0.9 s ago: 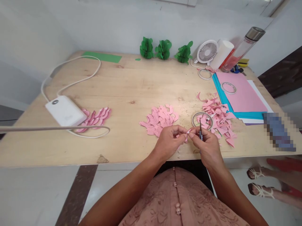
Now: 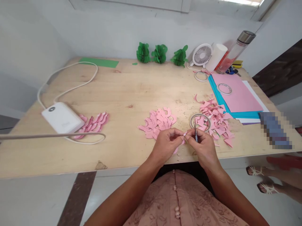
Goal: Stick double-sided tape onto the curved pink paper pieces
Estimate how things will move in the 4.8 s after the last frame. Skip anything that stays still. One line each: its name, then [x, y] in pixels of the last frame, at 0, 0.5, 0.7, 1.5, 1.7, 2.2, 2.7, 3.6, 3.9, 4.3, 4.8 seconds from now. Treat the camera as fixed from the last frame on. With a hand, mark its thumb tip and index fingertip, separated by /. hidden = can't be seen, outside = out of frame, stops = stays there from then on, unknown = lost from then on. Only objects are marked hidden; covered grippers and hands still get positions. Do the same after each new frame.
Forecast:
small thread snips: [196, 132] [195, 132] [195, 133] [197, 131] [196, 131] [196, 133] [194, 137] [223, 125] [216, 124] [220, 122] [216, 133]
thin double-sided tape roll: [200, 123] [200, 123] [200, 123] [200, 123] [200, 123] [200, 123] [200, 123] [200, 123] [200, 123] [202, 125] [190, 133]
curved pink paper piece: [182, 139] [183, 139] [183, 139] [177, 142] [178, 143] [180, 143] [179, 147] [181, 146] [180, 143] [180, 141] [178, 136]
left hand: [186, 138]/[187, 139] [184, 138]/[187, 140] [183, 139]/[187, 140] [183, 135]/[182, 139] [185, 136]/[185, 140] [184, 138]/[185, 141] [184, 138]/[181, 144] [185, 144]/[182, 144] [184, 142]/[180, 128] [183, 141]/[180, 125] [187, 137]/[192, 130]
right hand: [186, 137]/[187, 139] [186, 137]/[186, 138] [186, 137]/[186, 139] [187, 134]/[185, 135] [187, 134]/[185, 136] [186, 136]/[186, 138] [184, 139]/[183, 141] [212, 126]/[210, 127] [210, 125]/[212, 126] [209, 123]/[212, 122] [200, 132]/[202, 128]

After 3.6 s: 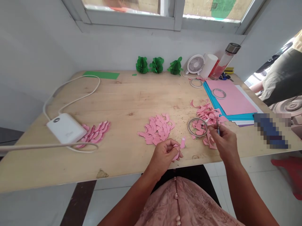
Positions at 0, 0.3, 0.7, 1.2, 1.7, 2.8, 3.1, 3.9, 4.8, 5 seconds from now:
small thread snips: [218, 127] [213, 127] [217, 124] [211, 135] [202, 143] [198, 140] [195, 142] stops
thin double-sided tape roll: [197, 127] [197, 127] [199, 129] [187, 136] [182, 134] [189, 150] [188, 151] [188, 152] hidden hidden
curved pink paper piece: [180, 149] [179, 147] [179, 145] [176, 140] [179, 140] [179, 141] stops
left hand: [183, 147]/[180, 148] [182, 145]/[178, 132] [181, 144]/[178, 129] [185, 140]/[189, 133] [189, 142]/[187, 130] [193, 140]/[191, 142] [193, 142]/[193, 145] [194, 144]/[194, 146] [194, 144]/[192, 146] [193, 144]/[191, 146]
right hand: [208, 128]/[207, 130] [207, 128]/[209, 129] [206, 126]/[209, 125] [196, 134]/[198, 131] [187, 141]/[191, 138] [198, 144]/[194, 151] [196, 147]/[195, 157] [195, 147]/[195, 158] [194, 147]/[192, 156] [193, 147]/[192, 156]

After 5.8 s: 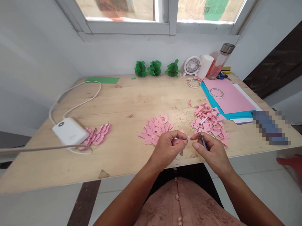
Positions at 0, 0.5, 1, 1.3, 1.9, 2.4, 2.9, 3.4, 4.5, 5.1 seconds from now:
small thread snips: [202, 141] [201, 139] [204, 137] [203, 137] [193, 140] [192, 141] [191, 141] [192, 140] [196, 146] [190, 140]
thin double-sided tape roll: hidden hidden [179, 152] [178, 151] [178, 143] hidden hidden hidden hidden hidden
curved pink paper piece: [176, 142] [178, 143] [175, 144] [174, 142] [170, 139] stops
left hand: [190, 141]/[189, 142] [188, 145]/[190, 142] [189, 146]/[189, 145] [189, 143]/[189, 142] [183, 138]/[183, 141] [183, 138]/[183, 140] [184, 138]/[184, 140] [184, 138]/[185, 141] [182, 136]/[181, 141] [182, 137]/[182, 141]
right hand: [192, 142]/[192, 142] [189, 140]/[191, 142] [190, 138]/[194, 140] [189, 137]/[192, 139] [191, 144]/[187, 147] [190, 144]/[187, 150] [189, 145]/[185, 149] [192, 143]/[186, 149] [194, 140]/[187, 148] [190, 141]/[184, 149]

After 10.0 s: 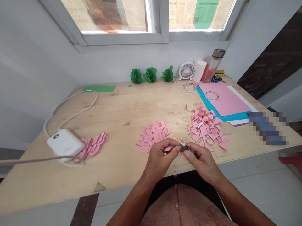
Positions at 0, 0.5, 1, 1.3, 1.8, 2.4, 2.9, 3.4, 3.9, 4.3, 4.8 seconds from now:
small thread snips: [187, 148] [187, 147] [187, 147] [186, 146] [186, 146] [186, 148] [186, 148] [187, 148] [189, 148] [192, 149] [203, 139]
curved pink paper piece: [168, 149] [168, 149] [168, 149] [168, 149] [166, 149] [167, 149] [168, 149] [169, 149] [171, 150] [174, 151] [174, 134]
left hand: [182, 148]/[182, 151] [182, 148]/[183, 149] [183, 148]/[182, 152] [182, 148]/[182, 151] [180, 148]/[180, 151] [181, 149]/[183, 150] [180, 148]/[182, 150] [181, 149]/[183, 152] [184, 150]/[186, 152] [187, 151]/[188, 155] [183, 133]/[184, 128]
right hand: [183, 151]/[179, 154] [183, 151]/[177, 152] [183, 150]/[179, 154] [183, 150]/[180, 155] [181, 150]/[182, 156] [180, 151]/[179, 155] [180, 151]/[179, 156] [181, 151]/[180, 155] [183, 152]/[183, 155] [186, 152]/[188, 158] [197, 141]/[198, 139]

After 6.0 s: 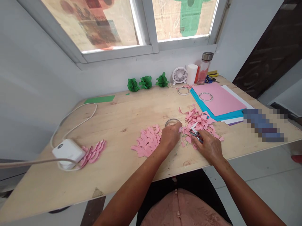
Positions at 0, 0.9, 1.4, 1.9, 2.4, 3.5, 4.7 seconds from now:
small thread snips: [196, 136] [196, 136] [195, 137] [195, 137] [196, 136] [197, 138] [196, 145]
curved pink paper piece: hidden hidden hidden hidden [182, 132] [164, 180] [164, 180]
left hand: [178, 130]/[181, 127] [185, 130]/[187, 128] [187, 130]/[189, 131] [187, 130]/[190, 132] [187, 131]/[188, 133] [174, 147]/[171, 148] [170, 149]/[171, 143]
right hand: [193, 137]/[196, 135] [192, 138]/[196, 136] [190, 139]/[196, 139] [191, 138]/[196, 139] [192, 137]/[196, 135] [194, 140]/[194, 135] [178, 150]/[179, 155]

